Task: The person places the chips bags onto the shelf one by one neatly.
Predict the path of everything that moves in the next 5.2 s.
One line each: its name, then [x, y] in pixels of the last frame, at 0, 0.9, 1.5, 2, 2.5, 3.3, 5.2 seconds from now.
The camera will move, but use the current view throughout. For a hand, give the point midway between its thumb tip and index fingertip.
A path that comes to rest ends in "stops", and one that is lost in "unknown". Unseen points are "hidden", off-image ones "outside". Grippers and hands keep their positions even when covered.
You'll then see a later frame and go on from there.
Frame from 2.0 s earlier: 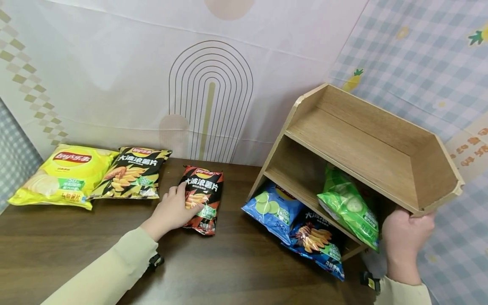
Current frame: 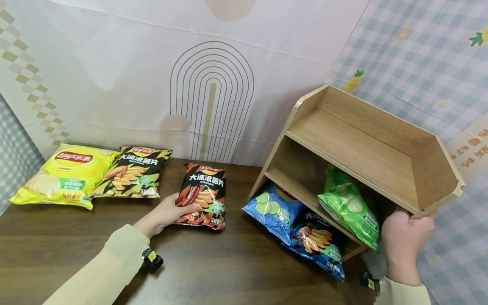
red and black chips bag: [202, 197] [223, 206] [244, 218] [273, 216] [288, 200] [292, 190] [295, 183]
left hand: [195, 199] [212, 207] [228, 214] [256, 210] [272, 198] [278, 187] [283, 189]

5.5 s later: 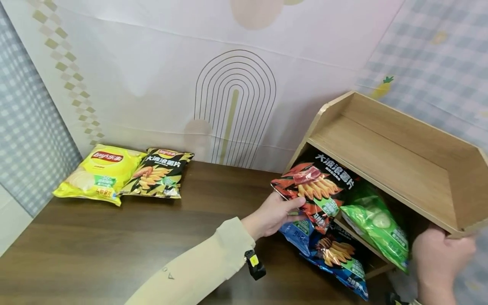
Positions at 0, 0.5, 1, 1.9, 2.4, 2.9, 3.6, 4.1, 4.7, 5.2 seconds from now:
black and gold chips bag: [159, 174] [159, 174] [159, 174] [159, 174] [159, 174] [159, 174] [161, 172] [163, 177] [173, 193] [176, 199]
left hand: [308, 191] [319, 183] [313, 191] [279, 211] [245, 205] [216, 187] [175, 172] [175, 180] [184, 196] [184, 199]

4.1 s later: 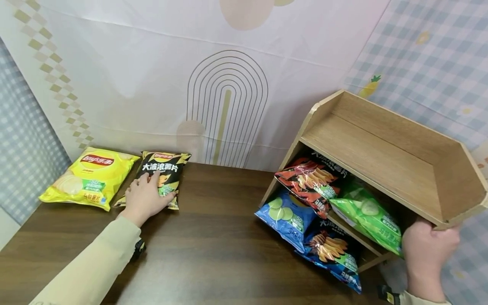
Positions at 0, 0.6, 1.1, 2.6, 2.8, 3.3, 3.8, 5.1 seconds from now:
black and gold chips bag: [156, 180] [167, 195] [171, 201] [172, 203] [173, 204] [177, 201] [186, 200] [245, 208]
left hand: [169, 182] [179, 198] [178, 200] [169, 208] [169, 208] [170, 205] [179, 204] [229, 210]
right hand: [441, 210] [443, 212] [442, 212] [443, 209] [440, 207] [427, 210] stops

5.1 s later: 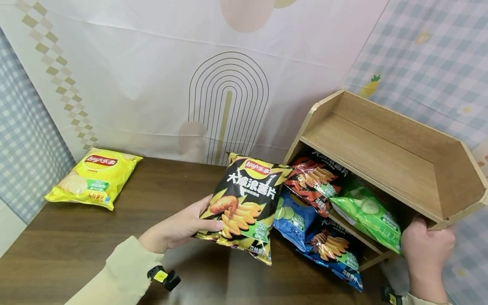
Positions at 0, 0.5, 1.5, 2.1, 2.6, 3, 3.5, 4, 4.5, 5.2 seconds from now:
black and gold chips bag: [246, 206] [273, 205] [316, 194] [339, 185] [374, 176] [384, 168] [396, 172] [403, 168] stops
left hand: [230, 209] [255, 214] [289, 207] [305, 200] [336, 174] [346, 157] [356, 160] [364, 167] [353, 175] [278, 207]
right hand: [430, 209] [431, 208] [430, 210] [427, 213] [423, 218] [425, 219] [425, 209] [423, 217] stops

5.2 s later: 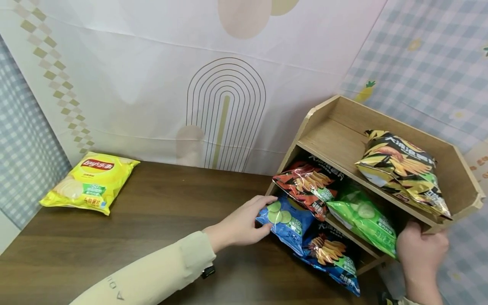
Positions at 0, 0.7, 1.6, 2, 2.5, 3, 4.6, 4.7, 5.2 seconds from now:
yellow chips bag: [91, 182] [91, 182] [91, 182] [92, 181] [94, 181] [119, 192] [139, 199] [141, 200] [149, 205]
left hand: [276, 210] [219, 209] [133, 175] [112, 177] [107, 182] [129, 191] [130, 207] [133, 209] [141, 209]

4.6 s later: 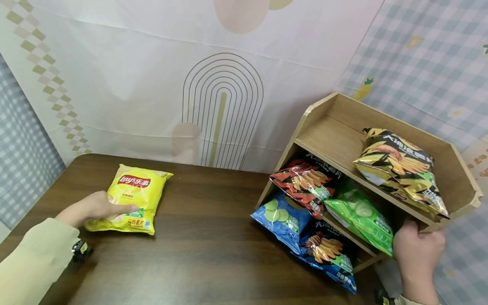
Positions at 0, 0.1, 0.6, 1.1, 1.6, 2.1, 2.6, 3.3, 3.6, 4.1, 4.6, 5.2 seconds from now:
yellow chips bag: [133, 199] [134, 200] [143, 204] [149, 203] [162, 207] [186, 218] [216, 215] [275, 217] [302, 205] [337, 174] [339, 149] [336, 142]
left hand: [124, 206] [127, 208] [135, 208] [142, 205] [154, 209] [176, 216] [203, 214] [257, 215] [279, 203] [311, 178] [316, 152] [301, 145]
right hand: [420, 212] [420, 213] [423, 211] [422, 213] [419, 215] [426, 204] [426, 201] [426, 200] [426, 202] [423, 208] [428, 207] [431, 207]

